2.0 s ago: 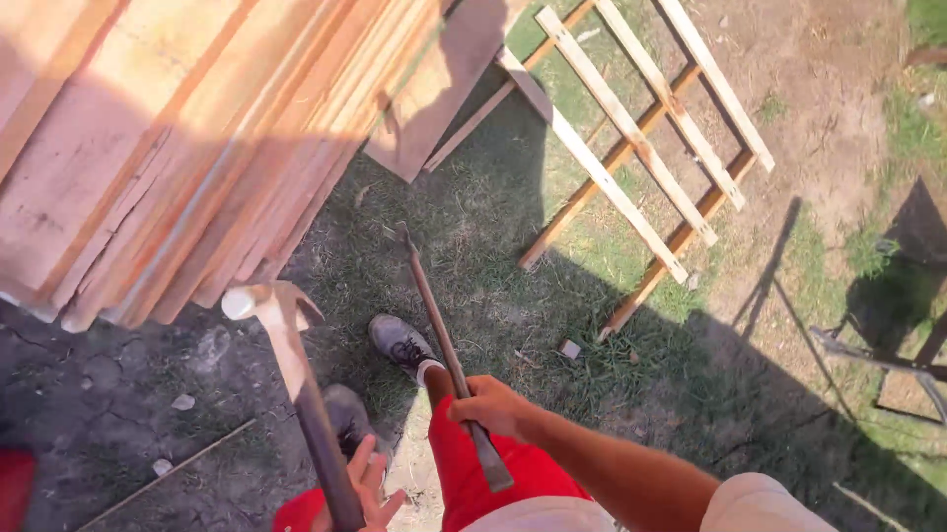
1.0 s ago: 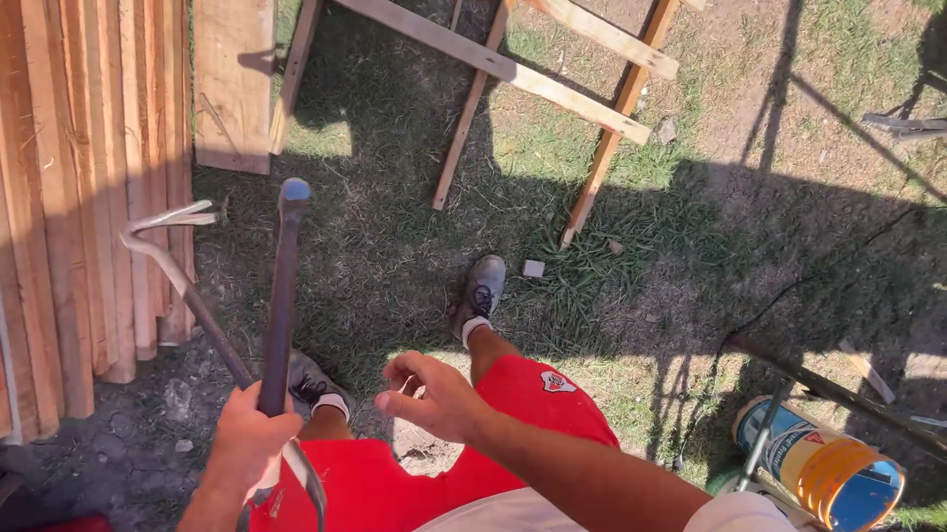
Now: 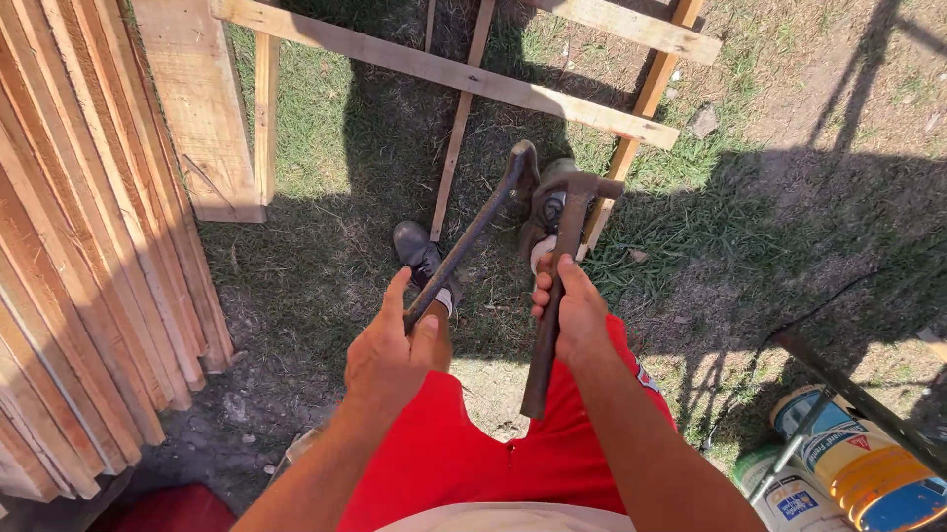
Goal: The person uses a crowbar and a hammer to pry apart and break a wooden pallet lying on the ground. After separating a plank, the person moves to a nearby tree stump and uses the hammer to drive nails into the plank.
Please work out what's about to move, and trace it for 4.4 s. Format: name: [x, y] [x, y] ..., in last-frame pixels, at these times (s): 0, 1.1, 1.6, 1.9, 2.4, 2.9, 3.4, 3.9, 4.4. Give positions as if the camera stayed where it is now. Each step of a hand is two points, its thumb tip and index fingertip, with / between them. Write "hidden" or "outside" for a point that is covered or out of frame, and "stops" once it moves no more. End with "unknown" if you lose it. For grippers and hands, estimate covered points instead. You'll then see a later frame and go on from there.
claw hammer: [559, 281] [689, 159] [645, 148] [591, 92] [533, 37] [553, 13] outside outside [595, 17]
metal crowbar: [451, 263] [458, 147] [455, 127] [458, 126] [462, 107] [457, 101] [458, 87] [455, 83] [452, 95]
left hand: [433, 323]/[417, 291] [449, 170]/[450, 190] [447, 156]/[449, 180] [456, 146]/[454, 173] [458, 128]/[461, 163] [454, 123]/[454, 161] [450, 109]/[449, 143] [451, 99]/[449, 125] [452, 99]/[451, 128]
right hand: [567, 256]/[546, 262] [677, 177]/[681, 177] [633, 163]/[632, 157] [590, 88]/[587, 102] [531, 35]/[537, 48] [549, 2]/[550, 14] outside outside outside

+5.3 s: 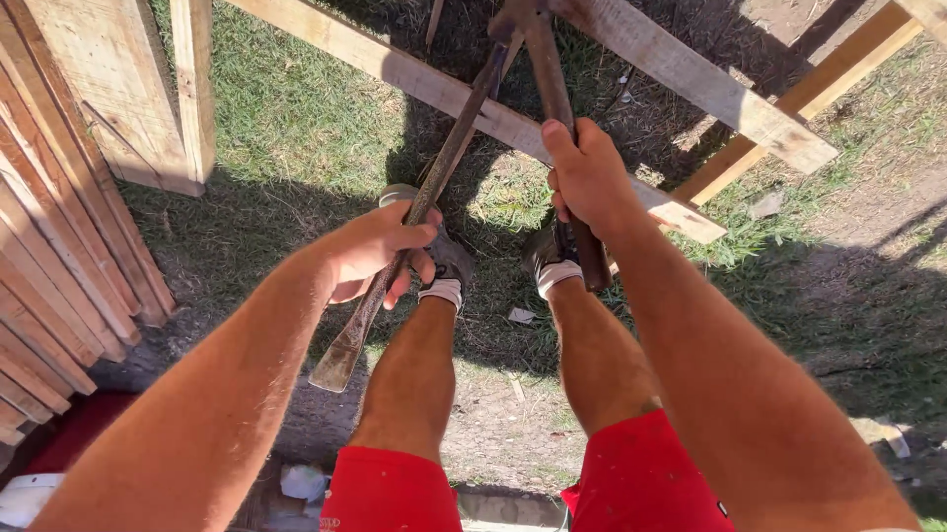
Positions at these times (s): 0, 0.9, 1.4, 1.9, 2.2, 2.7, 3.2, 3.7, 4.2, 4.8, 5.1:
claw hammer: [559, 126] [568, 319] [609, 286] [608, 278] [610, 262] [617, 270] [599, 292] [708, 86] [656, 122] [588, 192] [597, 197]
metal crowbar: [420, 210] [421, 216] [426, 210] [422, 219] [426, 224] [431, 201] [428, 214] [422, 224] [427, 229] [424, 222] [439, 212]
left hand: [424, 228]/[433, 236] [382, 286]/[407, 268] [390, 306]/[377, 305] [390, 310]/[389, 312] [385, 297]/[413, 256] [385, 290]/[386, 245] [394, 298]/[408, 261] [376, 318]/[386, 281] [384, 319]/[398, 282] [385, 333]/[383, 310] [390, 320]/[381, 310]
right hand: [552, 125]/[547, 144] [560, 312]/[554, 331] [599, 280]/[596, 303] [596, 272]/[598, 295] [603, 255]/[600, 275] [615, 258]/[603, 284] [593, 280]/[585, 306] [667, 74]/[670, 80] outside/[676, 6] [578, 197]/[584, 216] [586, 197]/[591, 217]

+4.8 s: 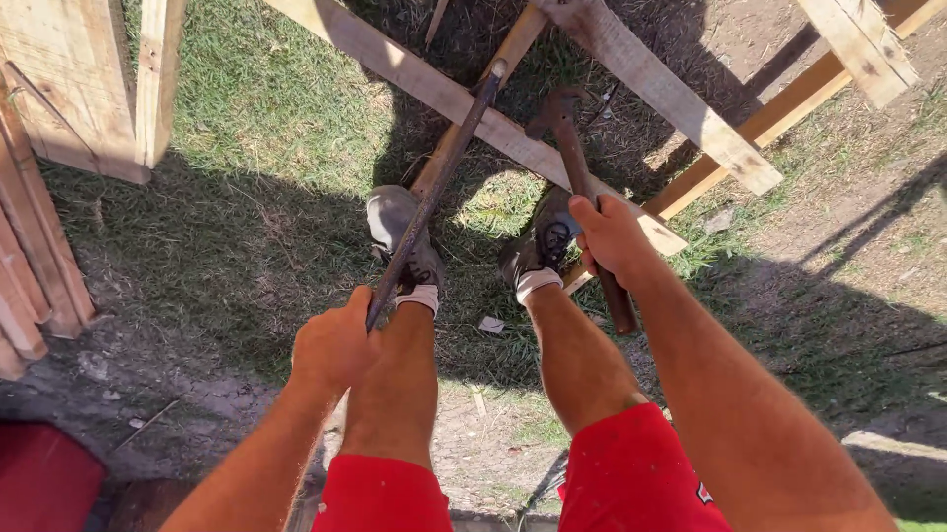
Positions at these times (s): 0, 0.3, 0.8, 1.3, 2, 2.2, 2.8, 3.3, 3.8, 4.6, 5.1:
claw hammer: [586, 199] [595, 205] [636, 225] [721, 438] [673, 478] [689, 444] [762, 467] [738, 451] [813, 361] [781, 270] [852, 324]
metal crowbar: [420, 219] [430, 213] [433, 215] [440, 219] [404, 159] [423, 239] [609, 320] [627, 310] [654, 317] [650, 323] [642, 319]
left hand: [372, 331]/[370, 308] [372, 321]/[362, 310] [399, 328]/[403, 309] [435, 288]/[433, 270] [437, 233]/[429, 225] [434, 276]/[434, 300] [597, 364]/[571, 361] [615, 356]/[594, 359] [647, 351]/[616, 365] [642, 355]/[620, 377] [642, 349]/[607, 360]
right hand: [578, 203]/[580, 223] [585, 203]/[587, 224] [629, 225]/[627, 247] [711, 429]/[703, 441] [666, 472]/[663, 492] [682, 446]/[676, 456] [755, 468]/[745, 478] [735, 456]/[725, 466] [824, 367]/[787, 370] [782, 263]/[761, 276] [895, 279]/[859, 292]

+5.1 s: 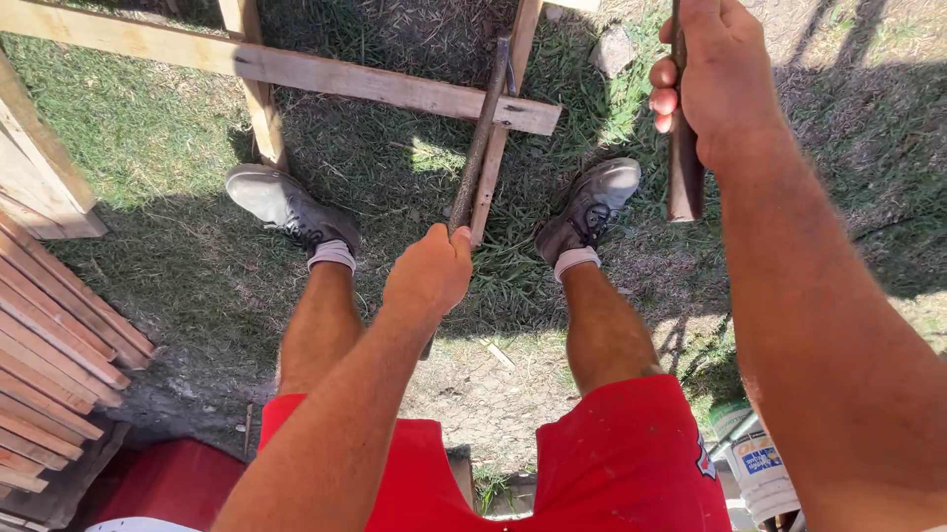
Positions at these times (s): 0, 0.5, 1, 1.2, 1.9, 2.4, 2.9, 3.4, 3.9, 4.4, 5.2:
claw hammer: [685, 89] [748, 176] [806, 171] [787, 138] outside outside outside [576, 37] [642, 8] [680, 45] [802, 55]
metal crowbar: [465, 195] [461, 186] [471, 171] [475, 176] [488, 183] [491, 189] [497, 181] [499, 189] [500, 201] [494, 200] [509, 159]
left hand: [464, 228]/[451, 255] [466, 213]/[438, 228] [467, 208]/[445, 226] [467, 227]/[455, 198] [489, 251]/[482, 212] [491, 252]/[481, 216] [501, 256]/[490, 220] [508, 264]/[493, 230] [486, 318]/[479, 300] [501, 297]/[492, 256] [502, 226]/[507, 215]
right hand: outside/[675, 38] [761, 182]/[733, 213] [816, 171]/[783, 208] [790, 137]/[761, 180] outside outside outside [585, 32]/[601, 64] outside/[648, 51] [679, 39]/[689, 83] [795, 41]/[798, 92]

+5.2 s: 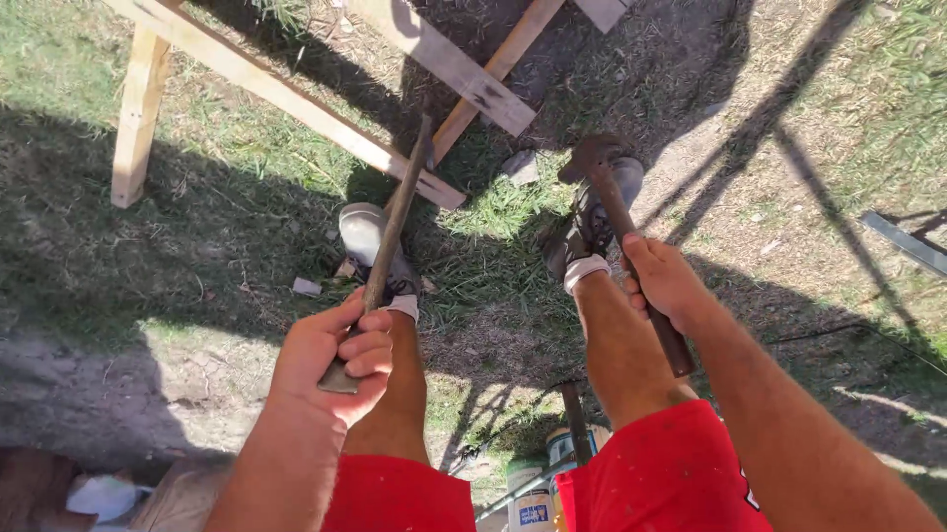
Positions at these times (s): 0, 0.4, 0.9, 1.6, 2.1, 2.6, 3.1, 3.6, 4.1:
claw hammer: [629, 244] [629, 242] [623, 240] [620, 246] [599, 230] [624, 190] [623, 255] [634, 253] [680, 81]
metal crowbar: [391, 236] [395, 274] [423, 273] [440, 277] [447, 276] [465, 307] [457, 297] [419, 286] [404, 277]
left hand: [362, 295]/[372, 285] [355, 352]/[360, 328] [394, 332]/[400, 312] [419, 340]/[428, 324] [444, 346]/[449, 391] [452, 362]/[457, 355] [432, 364]/[440, 344] [395, 347]/[402, 333] [384, 340]/[383, 356]
right hand: [627, 234]/[619, 267] [626, 236]/[623, 268] [619, 230]/[615, 263] [616, 235]/[613, 268] [596, 217]/[596, 255] [626, 188]/[620, 227] [621, 249]/[619, 284] [629, 239]/[624, 276] [687, 72]/[660, 120]

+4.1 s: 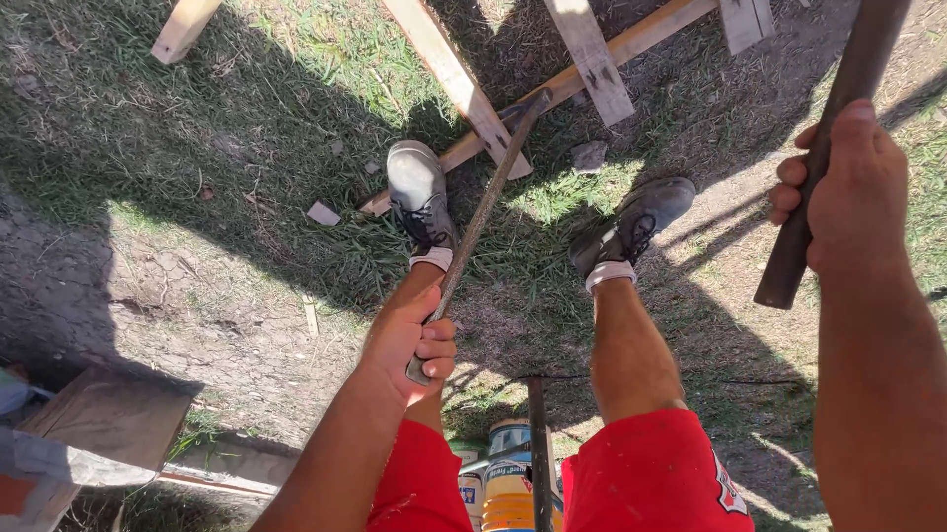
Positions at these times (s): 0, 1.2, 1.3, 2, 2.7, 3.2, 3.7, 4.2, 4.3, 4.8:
claw hammer: [846, 111] [820, 132] [764, 110] [527, 183] [595, 249] [593, 224] [628, 244] [633, 243] [630, 259] [625, 265]
metal crowbar: [475, 229] [486, 232] [485, 232] [479, 237] [498, 240] [454, 239] [428, 217] [439, 222] [486, 237] [491, 241]
left hand: [437, 288]/[434, 303] [455, 289]/[456, 277] [454, 292]/[456, 277] [449, 291]/[459, 280] [477, 297]/[480, 283] [422, 285]/[431, 301] [359, 268]/[336, 284] [396, 298]/[398, 307] [466, 309]/[472, 306] [480, 300]/[481, 269]
right hand: [859, 105]/[806, 143] [856, 87]/[802, 117] [745, 122]/[712, 145] [539, 192]/[531, 223] [570, 255]/[578, 277] [574, 229]/[576, 241] [613, 248]/[616, 267] [622, 253]/[627, 276] [619, 263]/[624, 287] [603, 273]/[604, 287]

